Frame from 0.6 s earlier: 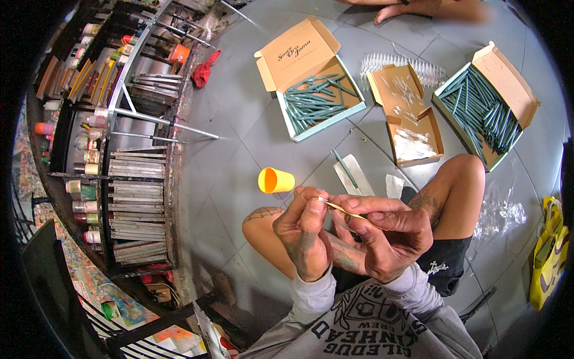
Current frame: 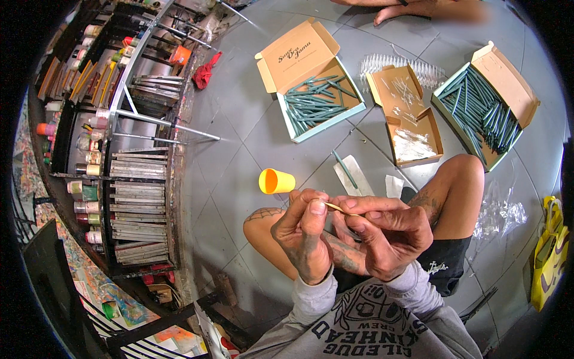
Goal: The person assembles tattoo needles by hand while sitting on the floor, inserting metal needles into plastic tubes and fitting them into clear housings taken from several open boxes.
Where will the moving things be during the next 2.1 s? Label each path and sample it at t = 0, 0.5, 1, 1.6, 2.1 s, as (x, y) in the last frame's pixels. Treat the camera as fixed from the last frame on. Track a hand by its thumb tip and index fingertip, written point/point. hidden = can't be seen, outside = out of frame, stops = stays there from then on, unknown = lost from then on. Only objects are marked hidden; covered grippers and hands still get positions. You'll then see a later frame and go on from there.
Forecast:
thin yellowish stick tool: (343, 211) (340, 210) (364, 214) (391, 219) hidden
small clear plastic housing: (321, 201) (319, 202) (340, 202) (345, 207) (348, 212)
left hand: (311, 204)/(321, 195) (310, 206)/(319, 201) (341, 211)/(327, 193) (353, 222)/(346, 203) (342, 212)/(336, 200)
right hand: (349, 220)/(376, 215) (350, 218)/(372, 214) (368, 209)/(355, 195) (365, 216)/(374, 212) (365, 223)/(364, 211)

